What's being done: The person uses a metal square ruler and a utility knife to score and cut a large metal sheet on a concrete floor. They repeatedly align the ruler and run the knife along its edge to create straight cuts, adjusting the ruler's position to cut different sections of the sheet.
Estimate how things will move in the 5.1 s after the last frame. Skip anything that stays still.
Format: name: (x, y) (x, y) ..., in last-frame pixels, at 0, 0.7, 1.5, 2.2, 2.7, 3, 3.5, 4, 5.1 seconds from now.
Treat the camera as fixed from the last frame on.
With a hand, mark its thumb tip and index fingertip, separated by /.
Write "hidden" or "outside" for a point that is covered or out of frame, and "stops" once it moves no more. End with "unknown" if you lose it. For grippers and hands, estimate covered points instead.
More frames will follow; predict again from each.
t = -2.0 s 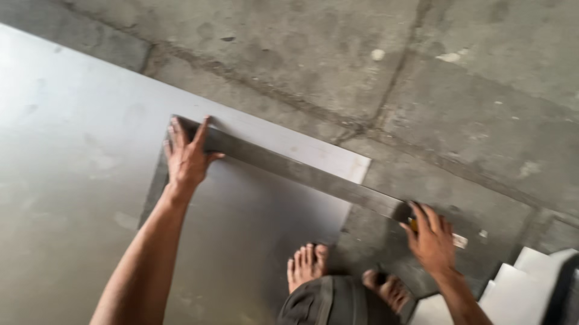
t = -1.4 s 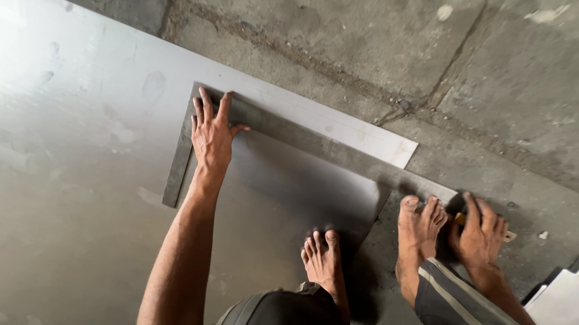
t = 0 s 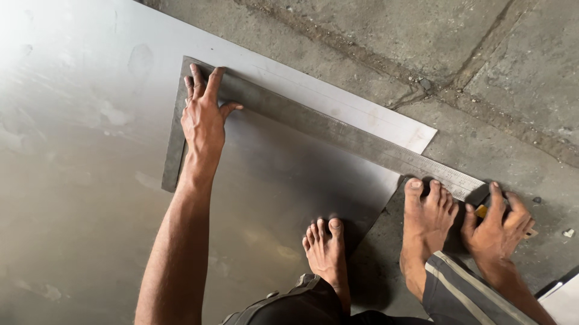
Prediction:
L-shaped metal square ruler: (303, 118) (298, 118) (278, 109) (279, 107) (281, 111) (282, 137) (285, 145) (275, 170) (247, 250)
yellow utility knife: (482, 212) (478, 211) (351, 111) (358, 121) (465, 160) (474, 192) (467, 216) hidden (390, 306)
left hand: (241, 106)/(219, 68) (240, 107)/(218, 67) (247, 115)/(185, 69) (249, 113)/(190, 70) (246, 119)/(212, 68) (233, 147)/(209, 96) (233, 144)/(211, 94) (191, 161)/(195, 132) (205, 241)/(187, 220)
right hand: (471, 208)/(495, 193) (467, 206)/(492, 187) (363, 126)/(354, 108) (396, 137)/(345, 113) (472, 171)/(474, 152) (473, 196)/(480, 180) (461, 225)/(474, 199) (445, 258)/(456, 243) (380, 310)/(394, 300)

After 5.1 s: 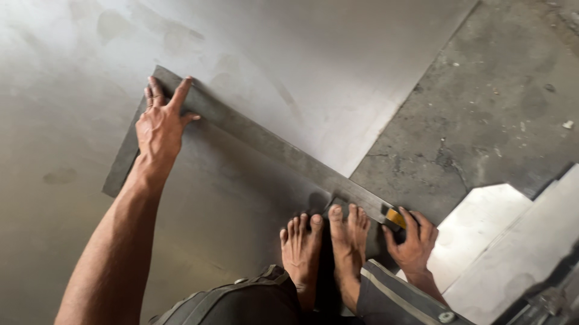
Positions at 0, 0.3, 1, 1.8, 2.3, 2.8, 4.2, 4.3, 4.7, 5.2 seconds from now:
yellow utility knife: (396, 218) (398, 217) (399, 220) (397, 220) (318, 162) (230, 97) (385, 228) stops
left hand: (200, 116)/(187, 75) (199, 115)/(189, 75) (196, 105)/(190, 68) (198, 109)/(189, 68) (201, 114)/(175, 67) (206, 116)/(172, 69) (195, 123)/(179, 81) stops
right hand: (385, 225)/(402, 210) (387, 225)/(405, 210) (386, 228)/(405, 212) (386, 227)/(403, 210) (360, 178)/(352, 160) (254, 101)/(246, 99) (377, 234)/(393, 217) stops

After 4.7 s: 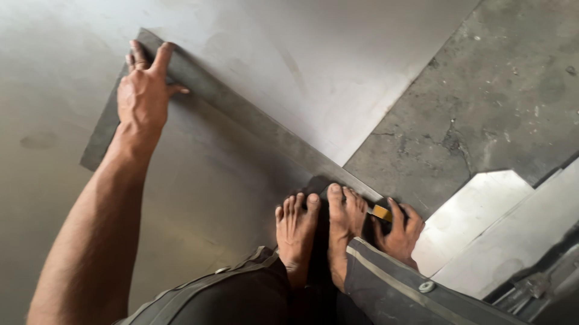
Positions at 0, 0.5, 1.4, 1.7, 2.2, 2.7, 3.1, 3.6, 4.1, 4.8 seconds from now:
L-shaped metal square ruler: (242, 111) (239, 108) (241, 111) (237, 109) (236, 117) (231, 123) (237, 121) (240, 114) (239, 118) (237, 118)
yellow utility knife: (382, 212) (383, 213) (220, 76) (327, 150) (389, 182) (376, 220) (377, 215) (382, 214) (383, 215) (410, 183)
left hand: (184, 92)/(168, 46) (186, 91)/(167, 43) (191, 95)/(154, 38) (187, 91)/(153, 37) (180, 111)/(165, 52) (185, 103)/(171, 57) (187, 104)/(170, 58) (192, 102)/(176, 57) (189, 101)/(175, 56) (185, 98)/(174, 54)
right hand: (373, 217)/(389, 200) (374, 218)/(391, 202) (255, 86)/(237, 78) (351, 167)/(324, 143) (388, 193)/(390, 182) (371, 220)/(390, 205) (370, 222)/(389, 206) (374, 221)/(393, 207) (372, 221)/(391, 206) (392, 193)/(412, 178)

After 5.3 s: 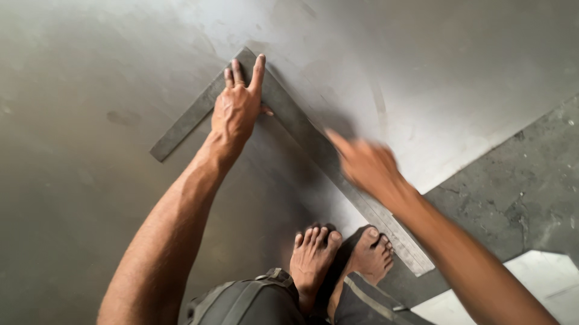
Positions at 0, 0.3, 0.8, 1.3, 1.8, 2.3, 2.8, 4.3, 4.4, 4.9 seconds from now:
yellow utility knife: (324, 132) (375, 184) (417, 262) (408, 268) (407, 267) (448, 253) (318, 137) (404, 272) stops
left hand: (269, 111)/(259, 55) (271, 111)/(251, 54) (263, 121)/(271, 72) (263, 117)/(263, 74) (263, 114)/(260, 71) (265, 114)/(264, 71) (266, 117)/(247, 64) (261, 116)/(262, 71) (261, 117)/(261, 70) (257, 118)/(256, 75)
right hand: (349, 154)/(333, 131) (386, 193)/(368, 175) (406, 271)/(427, 257) (397, 268)/(421, 258) (396, 268)/(419, 258) (423, 247)/(443, 240) (343, 160)/(323, 132) (393, 271)/(416, 261) stops

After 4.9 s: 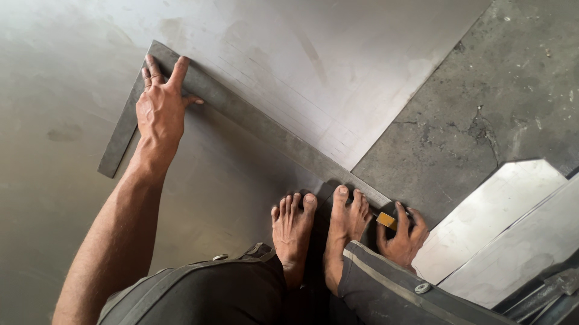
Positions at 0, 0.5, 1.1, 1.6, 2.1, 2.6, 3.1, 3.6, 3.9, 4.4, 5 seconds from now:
L-shaped metal square ruler: (246, 117) (248, 114) (240, 118) (242, 115) (244, 115) (245, 124) (245, 126) (244, 124) (245, 125) (235, 124) (239, 127)
yellow utility knife: (387, 220) (389, 220) (332, 161) (297, 123) (394, 207) (390, 225) (387, 226) (389, 226) (390, 226) (385, 177) (219, 88)
left hand: (199, 102)/(182, 58) (201, 100)/(187, 55) (204, 103)/(167, 53) (206, 104)/(169, 53) (200, 113)/(187, 61) (199, 111)/(182, 67) (198, 111)/(181, 65) (197, 109)/(178, 63) (197, 108)/(180, 63) (199, 108)/(181, 64) (206, 113)/(161, 61)
right hand: (375, 219)/(395, 204) (383, 219)/(403, 205) (355, 185)/(338, 157) (323, 134)/(301, 122) (391, 219)/(403, 199) (382, 230)/(398, 212) (380, 229)/(396, 213) (380, 229)/(397, 212) (379, 229)/(396, 212) (381, 188)/(381, 168) (252, 99)/(233, 88)

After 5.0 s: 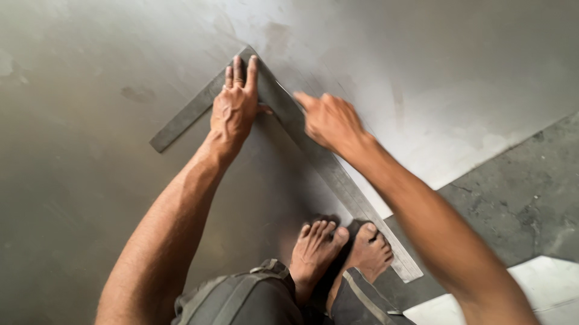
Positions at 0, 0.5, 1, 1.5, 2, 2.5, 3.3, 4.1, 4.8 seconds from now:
L-shaped metal square ruler: (305, 140) (308, 139) (295, 132) (304, 146) (261, 163) (256, 173) (256, 177) (254, 158) (261, 174)
yellow utility knife: (293, 96) (416, 243) (409, 241) (396, 280) (364, 278) (354, 284) (347, 286) (371, 296) (230, 115)
left hand: (271, 114)/(251, 55) (264, 115)/(267, 65) (153, 140)/(162, 85) (256, 109)/(278, 73) (226, 129)/(229, 89) (217, 137)/(217, 101) (216, 135)/(217, 104) (218, 133)/(216, 99) (222, 136)/(201, 87)
right hand: (320, 115)/(306, 99) (421, 249)/(412, 232) (408, 251)/(417, 240) (390, 280)/(415, 261) (351, 285)/(375, 272) (338, 281)/(366, 280) (340, 282)/(364, 282) (354, 284)/(380, 285) (255, 133)/(252, 129)

